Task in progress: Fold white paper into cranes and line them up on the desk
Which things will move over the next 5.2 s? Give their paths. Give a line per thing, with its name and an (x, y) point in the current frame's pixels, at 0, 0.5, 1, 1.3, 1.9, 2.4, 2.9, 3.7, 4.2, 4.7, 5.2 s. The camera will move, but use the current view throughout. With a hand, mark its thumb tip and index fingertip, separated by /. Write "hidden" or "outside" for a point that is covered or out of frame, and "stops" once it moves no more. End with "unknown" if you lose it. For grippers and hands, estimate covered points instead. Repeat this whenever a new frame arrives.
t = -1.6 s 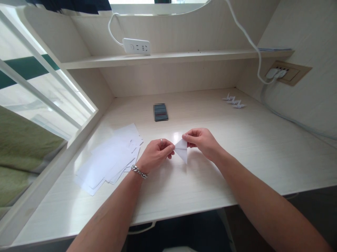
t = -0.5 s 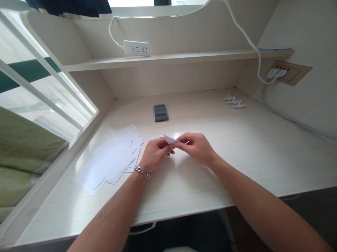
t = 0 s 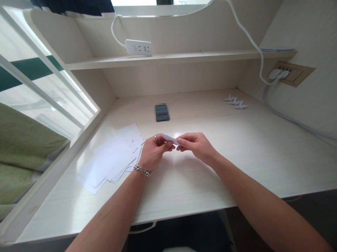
folded white paper: (171, 139) (171, 139) (171, 139) (171, 140) (172, 140) (171, 139) (171, 136) (176, 138) (183, 139) (182, 143) (183, 146)
left hand: (175, 142)/(173, 142) (174, 139)/(174, 137) (174, 139)/(173, 134) (174, 139)/(171, 131) (175, 140)/(171, 130) (175, 140)/(168, 127) (173, 137)/(166, 132) (177, 141)/(174, 131) (174, 138)/(173, 133) (176, 141)/(176, 138) (178, 145)/(177, 140)
right hand: (177, 141)/(174, 143) (177, 144)/(175, 143) (177, 143)/(174, 143) (178, 142)/(175, 143) (177, 141)/(175, 142) (176, 140)/(175, 141) (175, 140)/(174, 134) (180, 142)/(174, 131) (182, 139)/(178, 133) (179, 143)/(176, 136) (178, 144)/(178, 139)

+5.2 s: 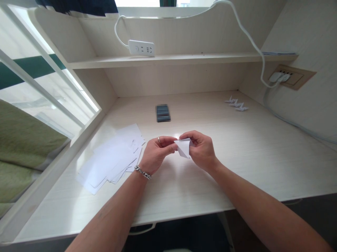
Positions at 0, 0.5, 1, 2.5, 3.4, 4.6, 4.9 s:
folded white paper: (184, 147) (183, 147) (179, 145) (177, 142) stops
left hand: (179, 146)/(178, 141) (177, 144)/(173, 145) (178, 145)/(177, 142) (179, 142)/(175, 135) (178, 140)/(176, 138) (174, 137)/(172, 139) (178, 140)/(175, 141)
right hand: (180, 144)/(179, 139) (179, 145)/(179, 138) (179, 143)/(179, 136) (180, 138)/(176, 132) (178, 139)/(176, 136) stops

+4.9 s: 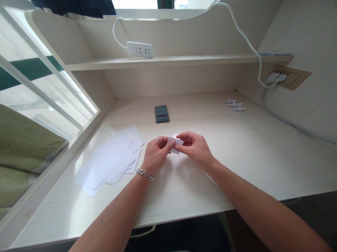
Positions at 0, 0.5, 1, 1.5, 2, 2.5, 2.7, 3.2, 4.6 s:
folded white paper: (175, 145) (175, 145) (173, 143) (175, 143) (176, 142) (175, 146) (175, 146) (175, 145) (180, 139)
left hand: (177, 141)/(174, 142) (176, 140)/(174, 143) (174, 139)/(172, 141) (175, 141)/(172, 140) (178, 145)/(176, 145) (179, 151)/(176, 150) (179, 150)/(175, 151) (180, 146)/(174, 143) (179, 146)/(177, 148)
right hand: (174, 146)/(176, 139) (176, 141)/(179, 139) (170, 146)/(171, 150) (172, 148)/(173, 150) (174, 142)/(176, 147) (176, 142)/(180, 146) (177, 138)/(182, 147) (176, 140)/(179, 146) (178, 141)/(181, 138)

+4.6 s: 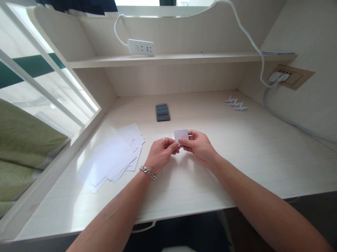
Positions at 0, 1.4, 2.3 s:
folded white paper: (181, 137) (183, 141) (185, 152)
right hand: (179, 139)/(181, 136) (182, 137)/(184, 133) (182, 138)/(185, 144)

